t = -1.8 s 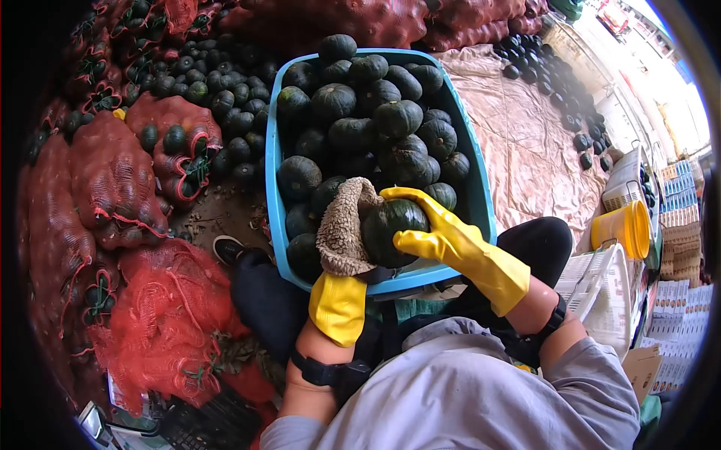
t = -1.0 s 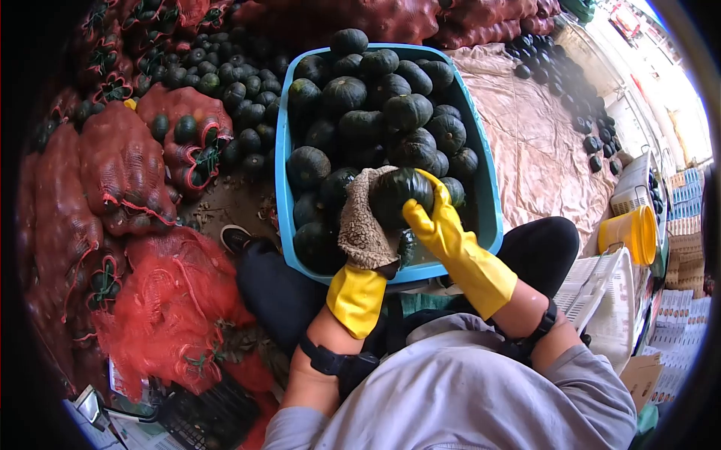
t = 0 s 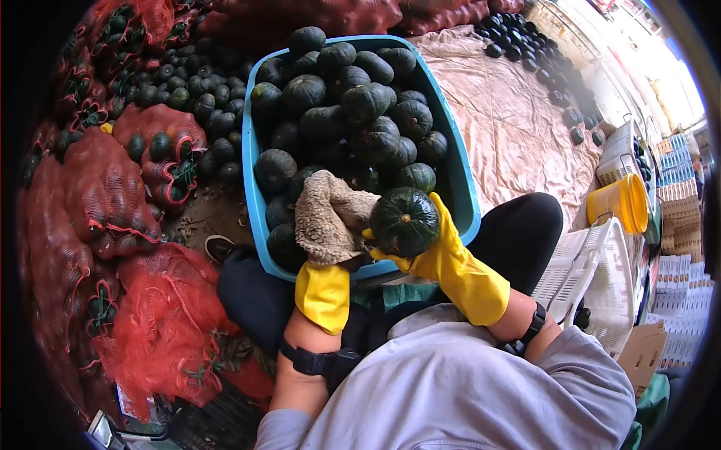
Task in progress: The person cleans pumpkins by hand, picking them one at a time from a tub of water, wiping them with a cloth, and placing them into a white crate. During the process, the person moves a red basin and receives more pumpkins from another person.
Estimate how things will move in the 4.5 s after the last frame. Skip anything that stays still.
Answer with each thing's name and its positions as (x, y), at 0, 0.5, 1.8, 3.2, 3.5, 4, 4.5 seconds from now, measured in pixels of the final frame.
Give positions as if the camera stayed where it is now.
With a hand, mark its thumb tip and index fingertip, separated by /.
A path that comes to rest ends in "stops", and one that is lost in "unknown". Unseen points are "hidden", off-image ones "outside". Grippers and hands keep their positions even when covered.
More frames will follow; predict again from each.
beige fuzzy cloth: (331, 217) (346, 210) (373, 214) (349, 210) (354, 217) (337, 208) (340, 216)
green pumpkin with a light patch: (416, 179) (413, 180) (450, 186) (383, 221) (393, 215) (382, 211) (385, 210)
left hand: (312, 177)/(328, 179) (357, 183)/(365, 186) (417, 219)/(412, 215) (392, 201)/(395, 186) (412, 229)/(387, 183) (391, 219)/(362, 177) (379, 200)/(363, 178)
right hand: (438, 189)/(393, 195) (410, 200)/(414, 164) (445, 188)/(446, 157) (382, 203)/(381, 175) (389, 223)/(392, 175) (387, 210)/(383, 179) (388, 204)/(389, 181)

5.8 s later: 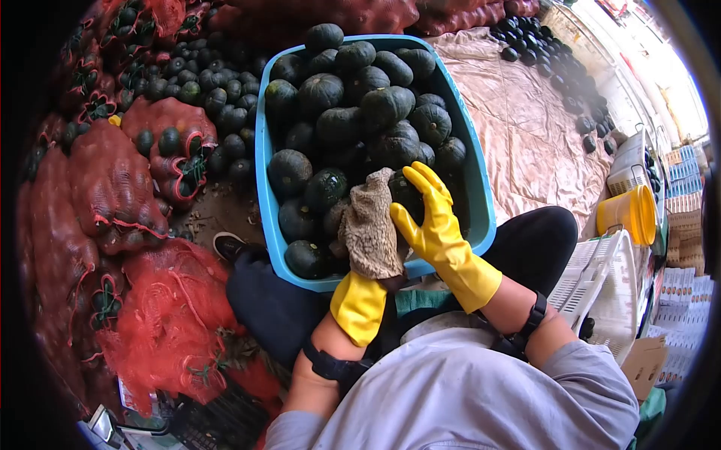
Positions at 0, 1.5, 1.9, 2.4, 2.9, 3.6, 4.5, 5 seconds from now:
beige fuzzy cloth: (371, 225) (381, 217) (389, 229) (370, 217) (399, 227) (387, 223) (364, 216) (393, 220)
green pumpkin with a light patch: (408, 196) (424, 222) (428, 221) (434, 227) (430, 205) (421, 215) (450, 206) hidden
left hand: (411, 207)/(395, 175) (426, 212)/(417, 182) (426, 208)/(417, 179) (408, 210)/(398, 185) (435, 214)/(430, 188) (424, 207)/(420, 183) (397, 210)/(393, 192) (420, 198)/(416, 185)
right hand: (396, 208)/(411, 169) (454, 194)/(415, 193) (452, 202)/(413, 196) (466, 203)/(429, 204) (437, 192)/(411, 188) (447, 191)/(425, 196) (467, 177)/(451, 172) (432, 244)/(431, 215)

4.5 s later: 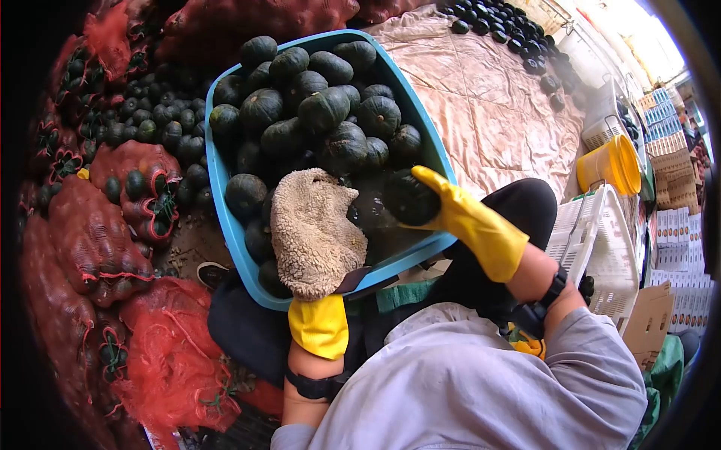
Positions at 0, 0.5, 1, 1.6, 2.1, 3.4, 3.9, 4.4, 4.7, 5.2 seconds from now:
beige fuzzy cloth: (314, 232) (347, 228) (340, 222) (354, 238) (324, 229) (327, 242) (320, 238) (275, 259) (323, 227) (332, 222)
dark green pumpkin: hidden (406, 191) (376, 227) (379, 196) (367, 224) (356, 203) (379, 236) hidden hidden hidden
small dark green pumpkin: hidden hidden hidden hidden hidden hidden hidden (393, 208) (388, 218) (379, 235)
left hand: (346, 219)/(340, 200) (372, 199)/(365, 187) (378, 207)/(366, 186) (396, 218)/(381, 178) (374, 228)/(346, 192) (379, 217)/(354, 194) (370, 212)/(353, 197) (291, 222)/(290, 217) (343, 193)/(348, 194) (372, 198)/(366, 183)
right hand: (422, 165)/(407, 162) (404, 237)/(398, 208) (386, 218)/(374, 193) (369, 203)/(379, 170) (378, 202)/(372, 180) (356, 203)/(373, 173) (418, 198)/(365, 201) (447, 147)/(419, 135) (366, 222)/(373, 198) (365, 253)/(374, 203)

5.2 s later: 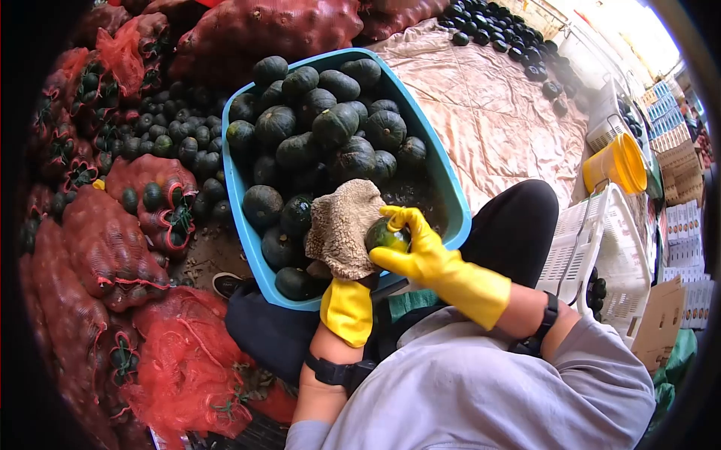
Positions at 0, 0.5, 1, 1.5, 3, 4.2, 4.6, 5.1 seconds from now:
beige fuzzy cloth: (344, 227) (356, 241) (335, 240) (330, 243) (333, 244) (342, 235) (364, 222) (342, 241)
small dark green pumpkin: (388, 237) (385, 191) (371, 219) (359, 225) hidden (455, 66) stops
green striped pumpkin: hidden hidden hidden hidden (416, 222) (392, 203) (376, 251) (385, 233)
left hand: (381, 204)/(375, 190) (390, 219)/(369, 188) (381, 218)/(357, 192) (382, 230)/(353, 196) (356, 220)/(361, 216) (368, 209)/(366, 201) (403, 228)/(388, 200) (399, 229)/(393, 202)
right hand: (375, 256)/(383, 210) (371, 201)/(393, 163) (388, 197)/(384, 175) (360, 245)/(363, 192) (430, 81)/(432, 57) (376, 200)/(377, 189) (357, 260)/(358, 225) (359, 236)/(355, 214)

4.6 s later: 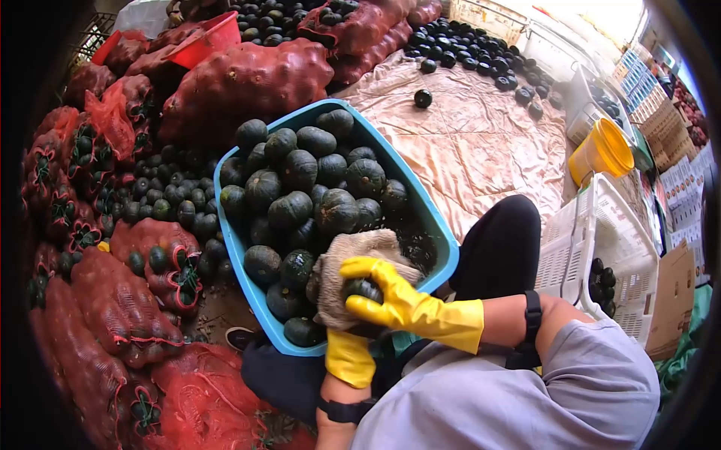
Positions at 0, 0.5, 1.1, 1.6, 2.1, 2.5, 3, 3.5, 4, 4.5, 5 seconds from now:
beige fuzzy cloth: (353, 270) (337, 289) (335, 296) (327, 294) (353, 289) (344, 286) (340, 280) (342, 290) (327, 296) (326, 298) (316, 299)
green striped pumpkin: (363, 296) (368, 279) (348, 275) (345, 272) (457, 245) hidden hidden hidden hidden hidden hidden
dark green pumpkin: hidden hidden hidden hidden hidden hidden hidden (391, 246) (353, 272) (352, 273) (354, 290)
left hand: (389, 270)/(371, 247) (388, 270)/(378, 247) (376, 272)/(351, 255) (364, 277)/(335, 251) (346, 278)/(353, 261) (331, 253)/(349, 252) (368, 267)/(364, 250) (382, 256)/(375, 233) (372, 278)/(332, 245) (375, 281)/(334, 254) (370, 289)/(332, 254)
right hand: (352, 304)/(347, 274) (348, 283)/(342, 265) (357, 257)/(351, 246) (354, 286)/(349, 243) (445, 238)/(418, 224) (463, 219)/(440, 201) (386, 282)/(376, 266) (376, 234)/(384, 221) (348, 265)/(340, 244) (355, 284)/(346, 237) (355, 307)/(339, 259)

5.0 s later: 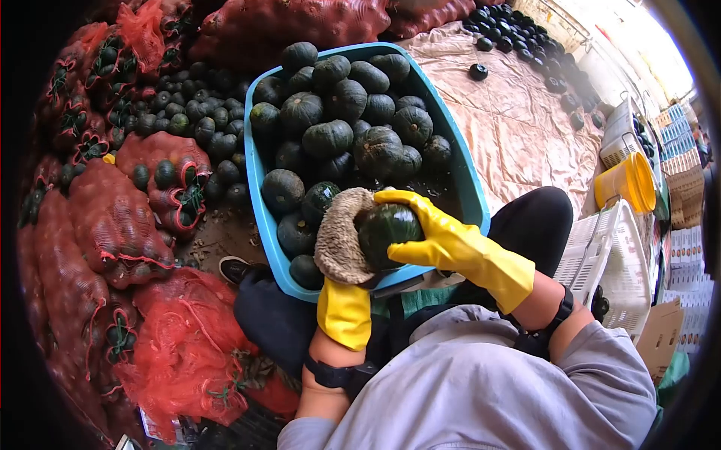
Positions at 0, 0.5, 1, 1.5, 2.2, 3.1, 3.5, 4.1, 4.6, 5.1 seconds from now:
beige fuzzy cloth: (344, 236) (359, 236) (359, 238) (362, 233) (343, 238) (372, 229) (380, 221) (382, 234) (370, 230) (369, 241)
dark green pumpkin: (390, 235) (387, 206) (379, 194) (391, 206) hidden hidden hidden hidden hidden hidden
dark green pumpkin: hidden hidden hidden hidden hidden hidden (434, 212) (411, 212) (403, 232) (403, 217)
left hand: (404, 239)/(373, 190) (401, 218)/(366, 188) (397, 207)/(372, 179) (397, 211)/(383, 181) (337, 199)/(366, 195) (399, 213)/(399, 204) (415, 206)/(413, 200) (426, 220)/(403, 184) (425, 239)/(401, 180) (416, 225)/(382, 195)
right hand: (389, 253)/(382, 197) (386, 222)/(392, 183) (366, 215)/(383, 164) (392, 204)/(391, 176) (623, 199)/(616, 179) (425, 235)/(418, 215) (442, 208)/(433, 192) (402, 226)/(412, 180) (402, 234)/(396, 195) (423, 192)/(421, 169)

